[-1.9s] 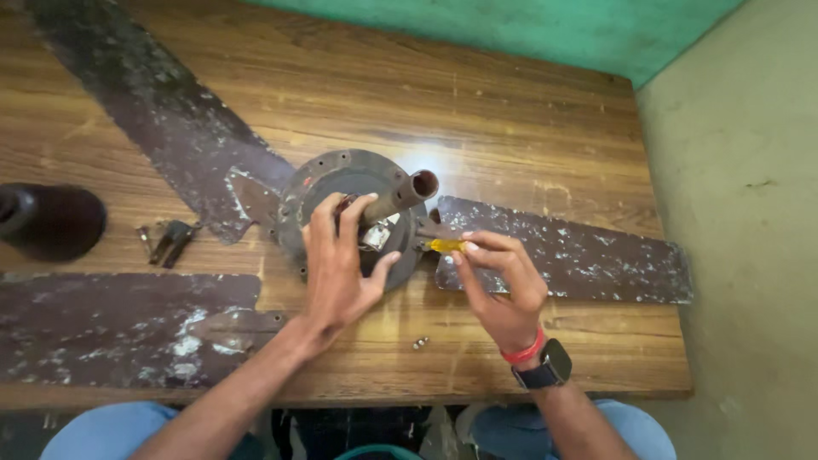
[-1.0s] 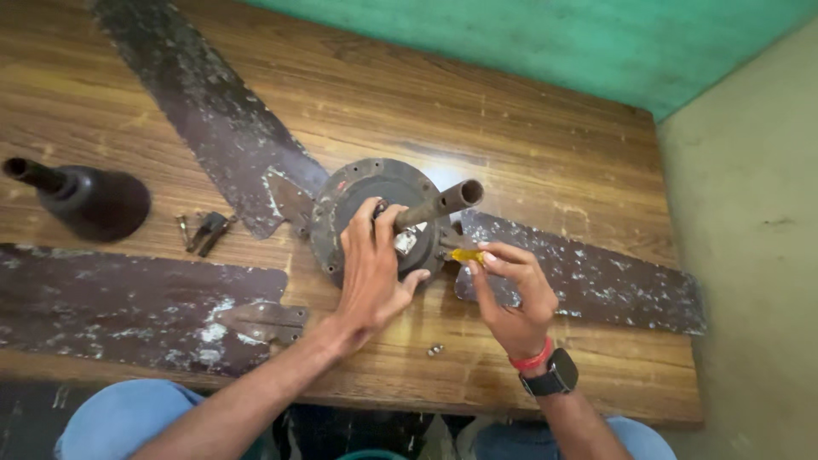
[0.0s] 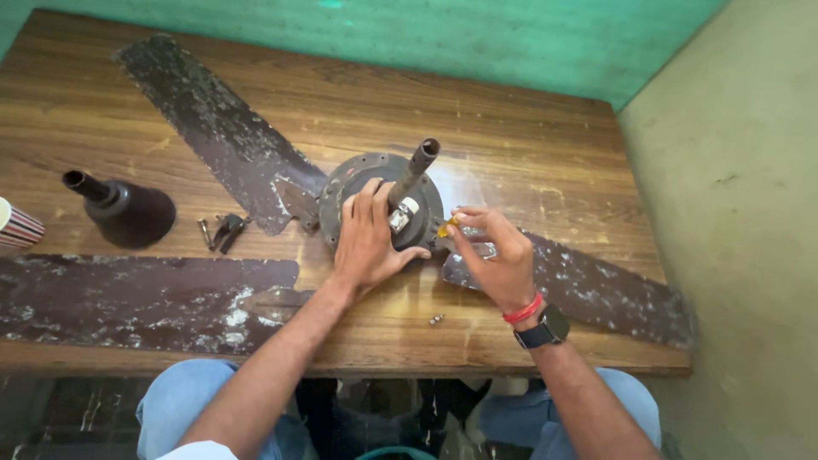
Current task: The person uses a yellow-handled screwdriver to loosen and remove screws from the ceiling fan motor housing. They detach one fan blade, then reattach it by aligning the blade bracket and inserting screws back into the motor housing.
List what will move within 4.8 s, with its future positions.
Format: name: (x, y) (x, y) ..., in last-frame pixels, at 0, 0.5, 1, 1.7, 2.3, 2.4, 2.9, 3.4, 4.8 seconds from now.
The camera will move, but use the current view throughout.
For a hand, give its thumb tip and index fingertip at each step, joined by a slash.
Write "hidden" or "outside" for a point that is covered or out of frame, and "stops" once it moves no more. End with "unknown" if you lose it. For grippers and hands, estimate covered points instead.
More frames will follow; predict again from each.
left hand: (427, 256)/(389, 181) (428, 248)/(385, 182) (426, 241)/(384, 180) stops

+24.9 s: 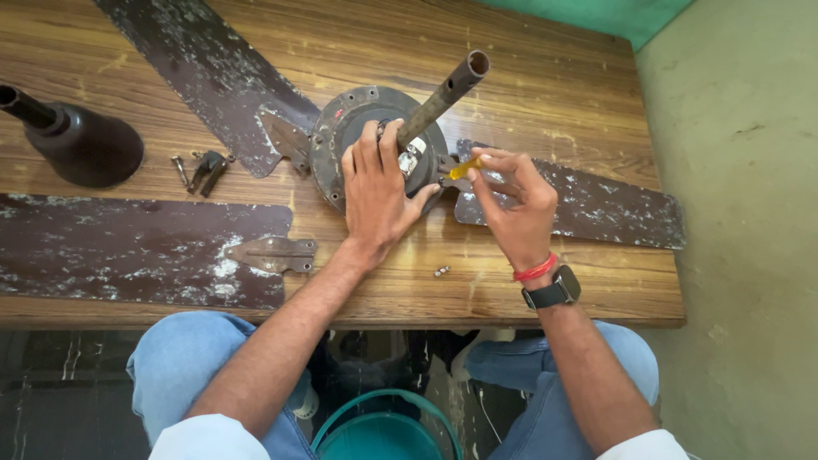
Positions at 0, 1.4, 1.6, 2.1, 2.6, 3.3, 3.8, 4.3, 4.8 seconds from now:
yellow-handled screwdriver: (461, 169) (460, 172) (458, 172) (479, 169) (503, 177) (495, 190) (489, 200) (471, 214) (475, 225)
ceiling fan motor with downrod and blade: (380, 152) (382, 152) (383, 152) (388, 158) stops
left hand: (438, 189)/(394, 120) (435, 186)/(394, 117) (434, 185)/(393, 117) (419, 171)/(397, 118) (416, 175)/(404, 122) (410, 166)/(406, 126) (387, 149)/(406, 121) (398, 167)/(413, 125) (330, 266)/(326, 175)
right hand: (472, 173)/(482, 160) (466, 163)/(481, 168) (465, 163)/(479, 168) (493, 155)/(510, 156) (524, 164)/(540, 165) (518, 174)/(532, 166) (508, 183)/(521, 173) (491, 193)/(499, 180) (481, 207)/(460, 217)

